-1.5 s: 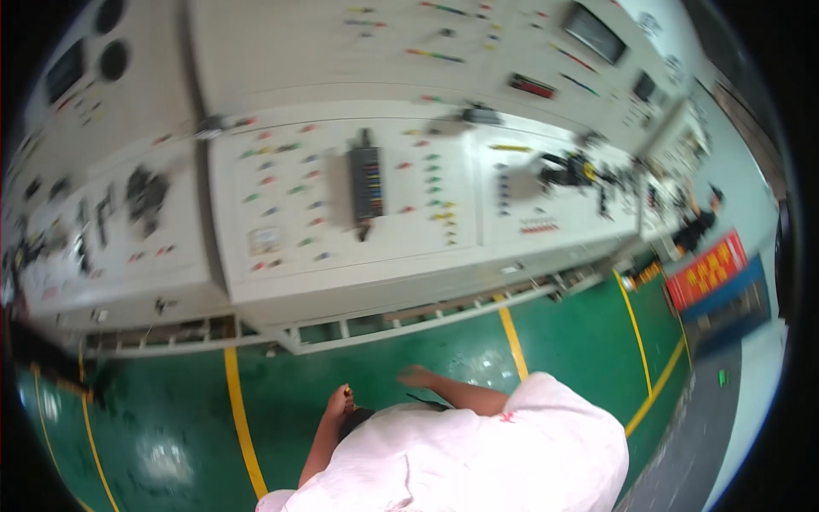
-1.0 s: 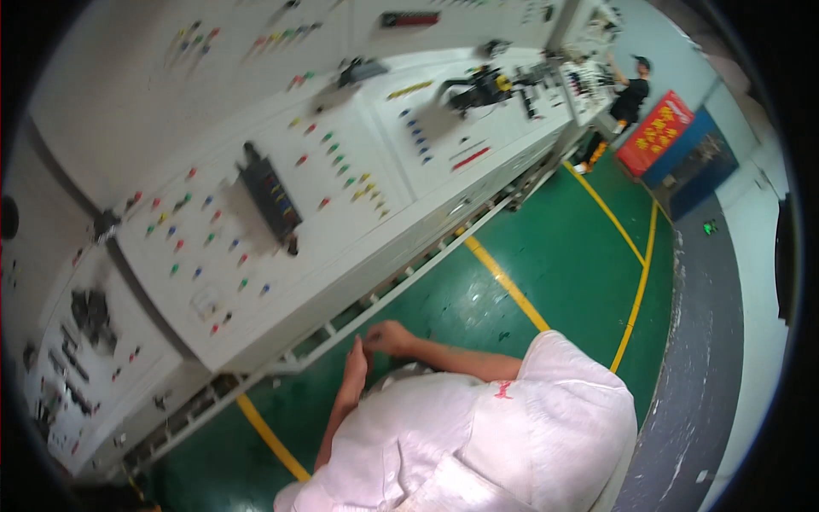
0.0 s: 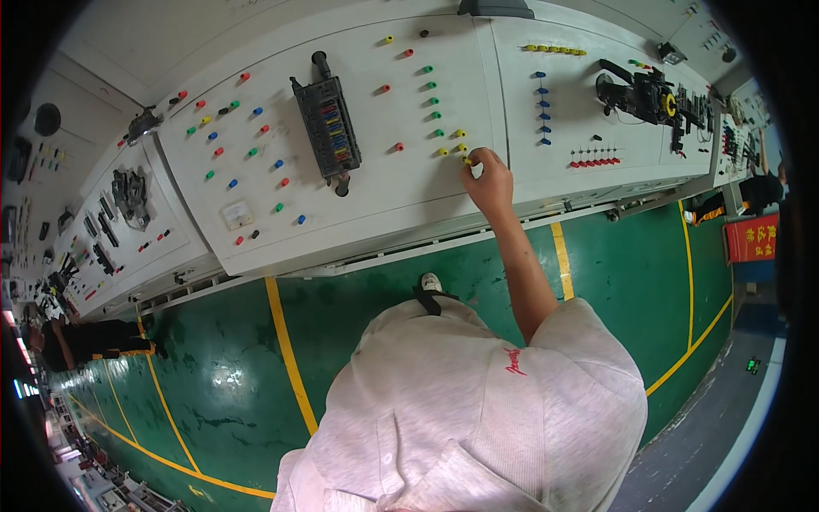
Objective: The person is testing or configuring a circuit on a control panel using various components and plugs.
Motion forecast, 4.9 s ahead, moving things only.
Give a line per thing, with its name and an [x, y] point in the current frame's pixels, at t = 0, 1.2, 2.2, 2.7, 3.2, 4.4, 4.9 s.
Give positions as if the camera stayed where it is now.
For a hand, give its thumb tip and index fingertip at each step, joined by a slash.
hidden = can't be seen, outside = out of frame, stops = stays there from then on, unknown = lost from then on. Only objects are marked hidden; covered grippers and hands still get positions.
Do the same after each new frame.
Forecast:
left hand: [349, 364]/[345, 354] [357, 347]/[359, 347] [357, 350]/[359, 352] [360, 349]/[360, 350] [355, 355]/[351, 347] stops
right hand: [470, 167]/[473, 158] [472, 147]/[487, 163] [467, 147]/[484, 153] [467, 151]/[481, 150] [465, 172]/[476, 160] [470, 175]/[475, 156] [472, 178]/[476, 162]

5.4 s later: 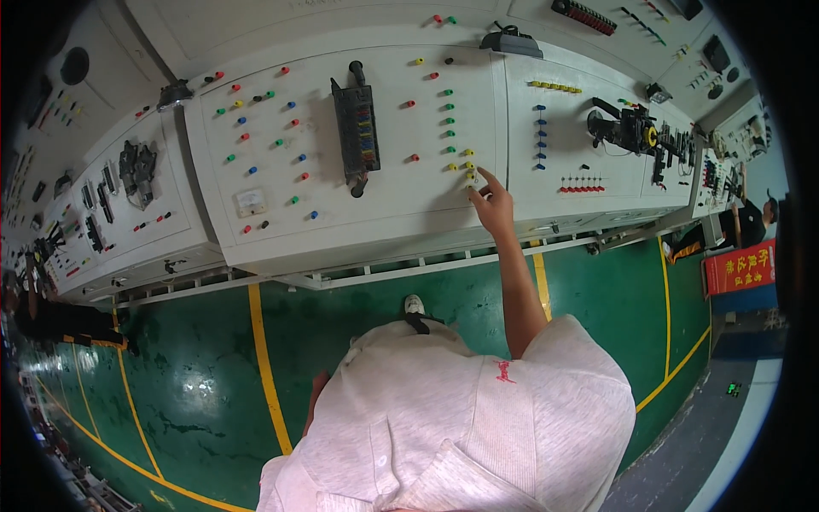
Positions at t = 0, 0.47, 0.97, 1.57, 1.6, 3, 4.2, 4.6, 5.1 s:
yellow terminal cap: hidden hidden hidden hidden hidden hidden [374, 301] [382, 298] [483, 190]
left hand: [334, 366]/[329, 361] [335, 366]/[328, 360] [334, 357]/[328, 351] [326, 359]/[322, 353] [326, 360]/[322, 354] [353, 327]/[361, 296] [364, 303]/[371, 300] [375, 299]/[379, 296] [336, 224]/[336, 206]
right hand: [474, 192]/[479, 177] [471, 185]/[476, 177] [469, 175]/[477, 177] [473, 167]/[481, 178] [474, 167]/[482, 179] [363, 335]/[361, 325] [385, 303]/[381, 301] [388, 300]/[390, 296] [483, 194]/[489, 190]

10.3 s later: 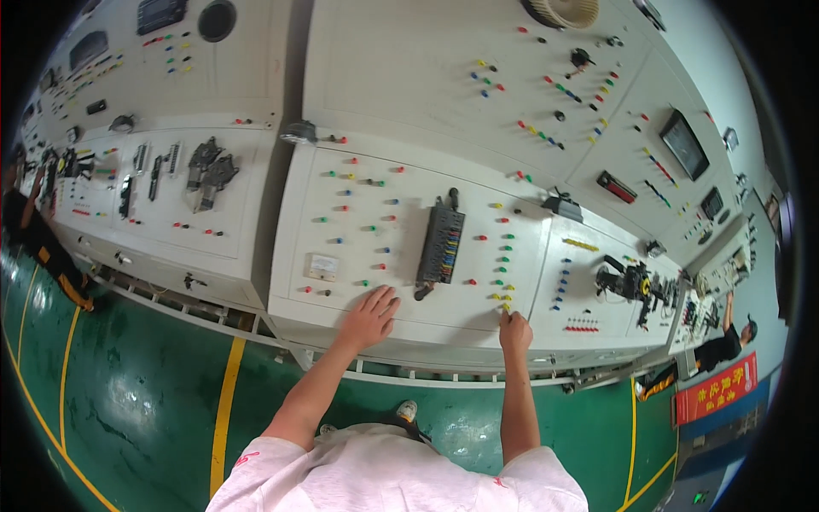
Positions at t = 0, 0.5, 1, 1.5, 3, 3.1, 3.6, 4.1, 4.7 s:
right hand: [503, 315]/[511, 318] [505, 312]/[513, 314] [506, 319]/[514, 317] [497, 311]/[507, 309] [508, 306]/[523, 283] [509, 306]/[524, 284] [511, 305]/[529, 288] [509, 313]/[526, 298] [498, 314]/[513, 298]

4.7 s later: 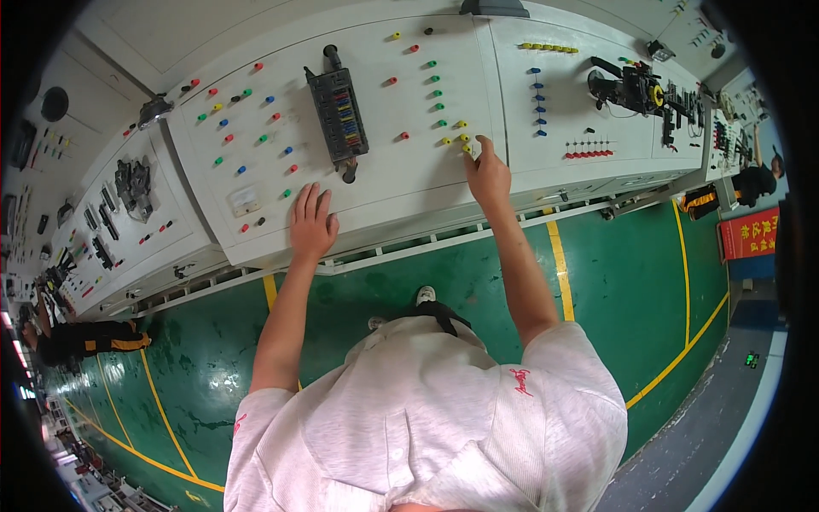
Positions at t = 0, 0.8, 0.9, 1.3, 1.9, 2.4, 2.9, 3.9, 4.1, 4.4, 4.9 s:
right hand: [466, 160]/[479, 137] [460, 160]/[471, 135] [467, 157]/[475, 134] [468, 153]/[475, 129] [471, 153]/[476, 143] [472, 154]/[482, 158] [473, 163]/[483, 171] [472, 192]/[467, 193] [470, 181]/[470, 180] [492, 175]/[497, 168] [477, 177]/[481, 171]

